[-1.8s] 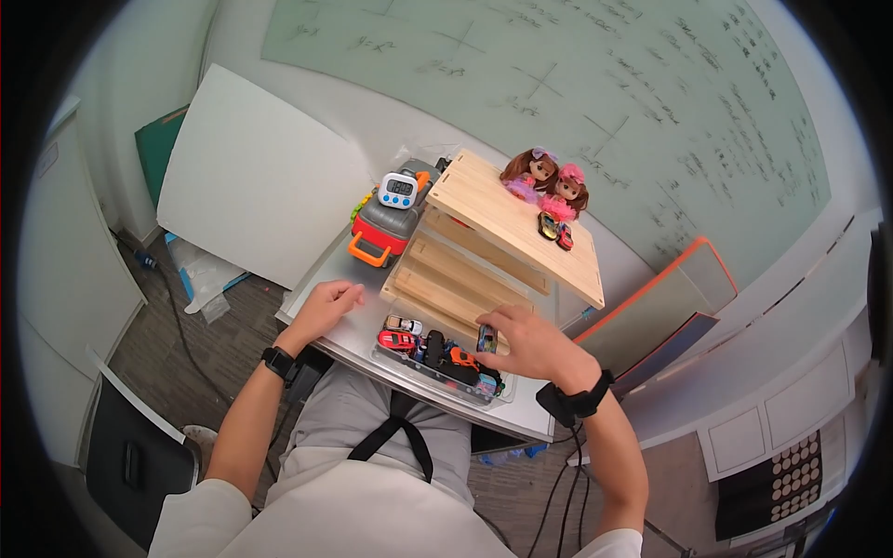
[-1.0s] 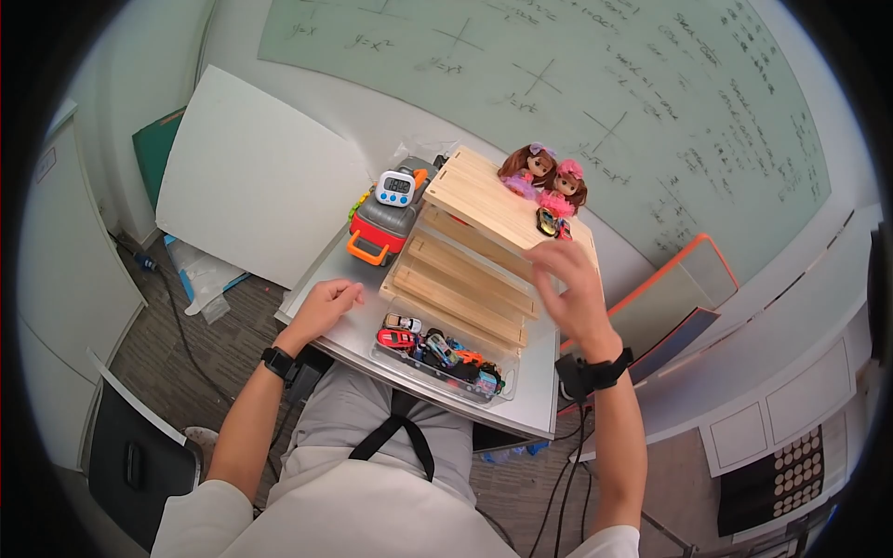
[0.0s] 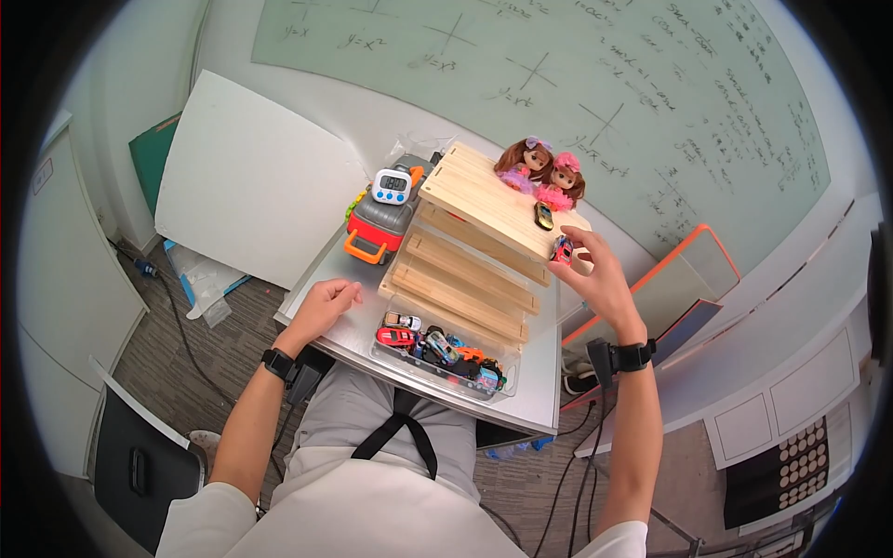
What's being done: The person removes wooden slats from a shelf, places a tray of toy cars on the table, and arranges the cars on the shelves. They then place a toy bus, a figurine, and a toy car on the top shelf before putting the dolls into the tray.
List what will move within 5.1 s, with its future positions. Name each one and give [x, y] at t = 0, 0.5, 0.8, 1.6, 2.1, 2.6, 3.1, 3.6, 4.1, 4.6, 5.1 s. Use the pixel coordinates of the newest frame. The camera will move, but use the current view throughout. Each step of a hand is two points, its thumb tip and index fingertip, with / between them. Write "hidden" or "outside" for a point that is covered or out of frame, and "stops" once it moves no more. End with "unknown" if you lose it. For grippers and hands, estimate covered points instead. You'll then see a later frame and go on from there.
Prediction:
red and blue toy car: [562, 251] [455, 332] [440, 333] [434, 327] stops
black and yellow toy car: [544, 216] [544, 216] [544, 216] [549, 232] [552, 253] [477, 359] stops
right hand: [552, 265]/[563, 232] [457, 348]/[443, 310] [455, 347]/[434, 318] [536, 232]/[547, 217] [541, 260]/[549, 240] [470, 358]/[468, 343] [530, 346]/[522, 345] [520, 370]/[516, 368] stops

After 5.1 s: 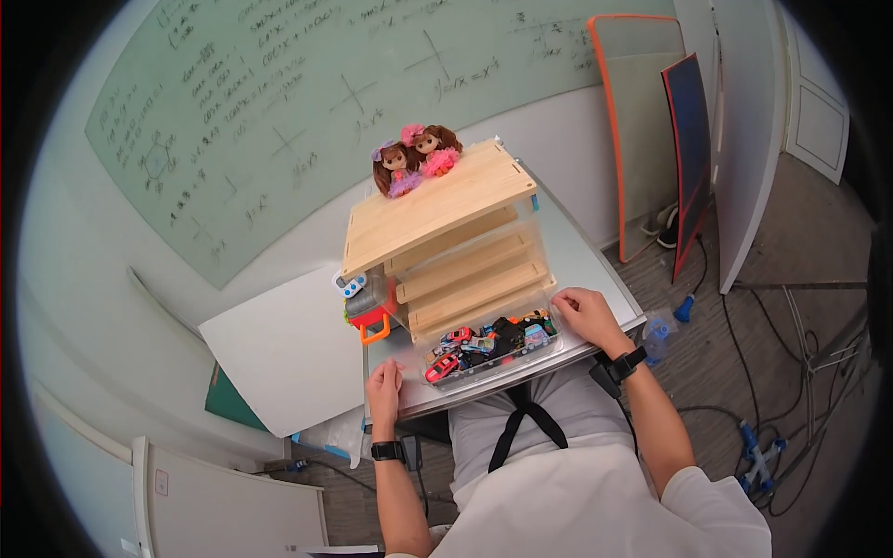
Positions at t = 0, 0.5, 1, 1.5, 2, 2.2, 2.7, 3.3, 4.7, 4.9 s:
doll in pink dress: [434, 151] [434, 151] [434, 151] [434, 151] [434, 151] [434, 151] [434, 151] [429, 148] [477, 287] [499, 297]
right hand: [557, 302]/[556, 301] [556, 300]/[555, 297] [470, 342]/[468, 324] [466, 355]/[464, 333] [463, 344]/[462, 331] [468, 332]/[464, 319] [428, 166]/[431, 159] [416, 153]/[414, 133] [465, 291]/[472, 259] [481, 296]/[488, 273]

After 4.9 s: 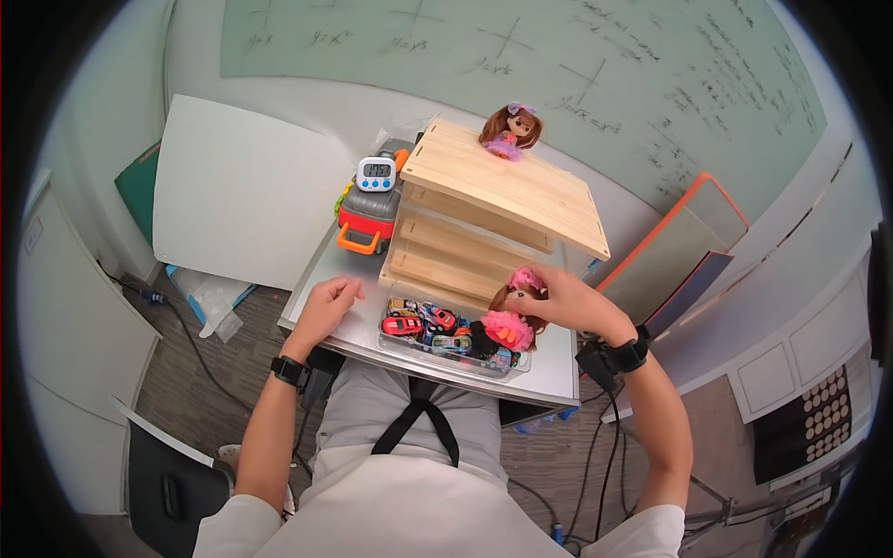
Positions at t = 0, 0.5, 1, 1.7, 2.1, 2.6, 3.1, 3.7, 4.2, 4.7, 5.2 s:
doll in pink dress: [515, 311] [509, 335] [510, 335] [510, 335] [510, 335] [510, 335] [510, 335] [510, 335] [544, 336] [572, 324] [572, 308]
doll in purple dress: [511, 131] [511, 131] [511, 131] [509, 137] [512, 123] [426, 308] [419, 311] [423, 313] [460, 346] [527, 375] [563, 378]
clear plastic tray of toy cars: [453, 336] [453, 336] [453, 336] [453, 336] [453, 336] [453, 336] [453, 336] [453, 336] [495, 352] [541, 358] [561, 353]
right hand: [512, 302]/[520, 285] [506, 334]/[507, 306] [551, 218]/[543, 206] [515, 131]/[526, 116] [536, 118]/[546, 106] [438, 290]/[434, 280] [422, 301]/[424, 278] [450, 383]/[452, 354] [491, 376]/[499, 377] [555, 373]/[560, 376] [587, 341]/[584, 330]

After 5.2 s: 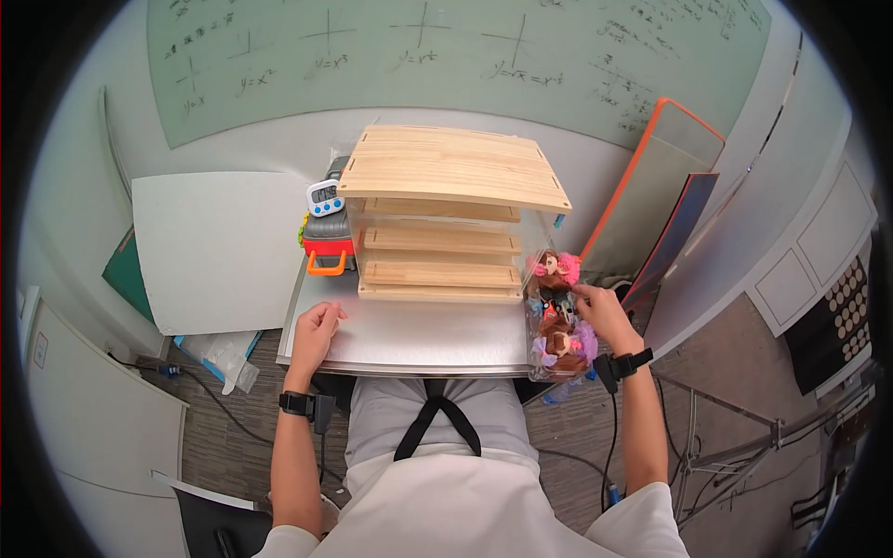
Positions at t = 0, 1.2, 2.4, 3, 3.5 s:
doll in pink dress: [555, 271] [559, 246] [559, 226] stops
doll in purple dress: [562, 343] [565, 306] [559, 272] stops
clear plastic tray of toy cars: [557, 318] [560, 289] [555, 267] stops
right hand: [579, 300]/[573, 289] [556, 339]/[587, 308] [560, 314]/[574, 309] [554, 328]/[564, 342] [556, 328]/[565, 340]

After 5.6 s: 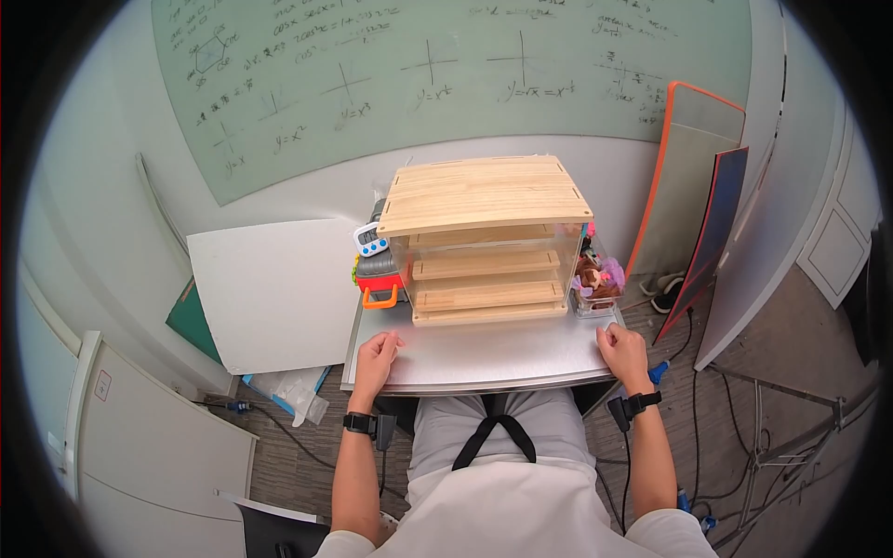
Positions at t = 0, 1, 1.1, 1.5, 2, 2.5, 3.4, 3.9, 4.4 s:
wooden slat: [490, 296] [490, 296] [490, 296] [490, 296] [491, 297] [484, 336] [494, 343] [491, 344] [510, 342]
left hand: [395, 334]/[402, 349] [394, 334]/[401, 349] [394, 334]/[401, 349] [395, 333]/[401, 347] [394, 333]/[401, 350] [392, 333]/[400, 347] [422, 360]/[415, 331] [426, 366]/[418, 330] [417, 357]/[411, 330]
right hand: [599, 332]/[611, 344] [599, 332]/[612, 343] [599, 332]/[612, 344] [529, 318]/[517, 324] [515, 295]/[506, 304] [520, 334]/[508, 341] [551, 353]/[558, 324] [547, 357]/[550, 337] [562, 337]/[561, 337]

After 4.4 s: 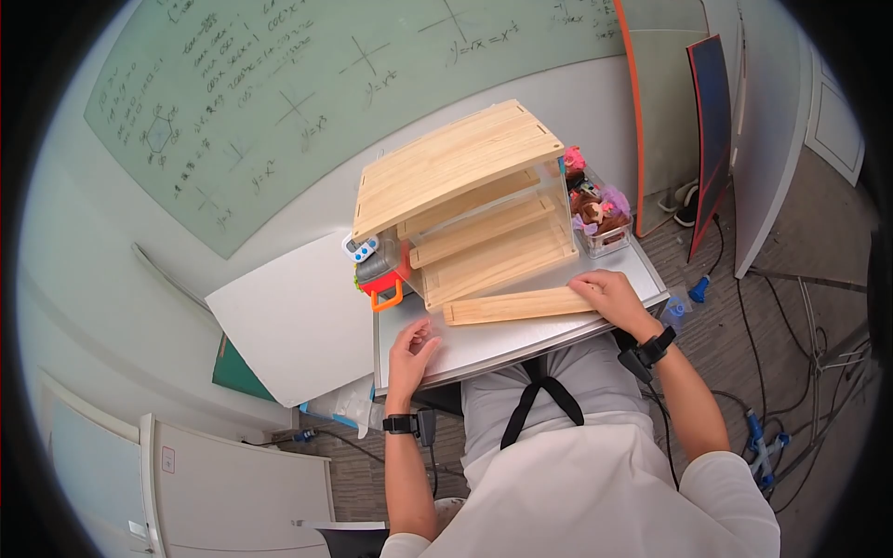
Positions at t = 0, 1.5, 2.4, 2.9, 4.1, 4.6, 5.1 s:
wooden slat: [523, 304] [519, 333] stops
left hand: [439, 344]/[426, 319] [418, 347]/[425, 321] [425, 334]/[430, 331] [399, 328]/[419, 329] [439, 377]/[438, 363] [439, 384]/[431, 363] [448, 383]/[441, 362]
right hand: [575, 285]/[576, 284] [568, 309]/[565, 296] stops

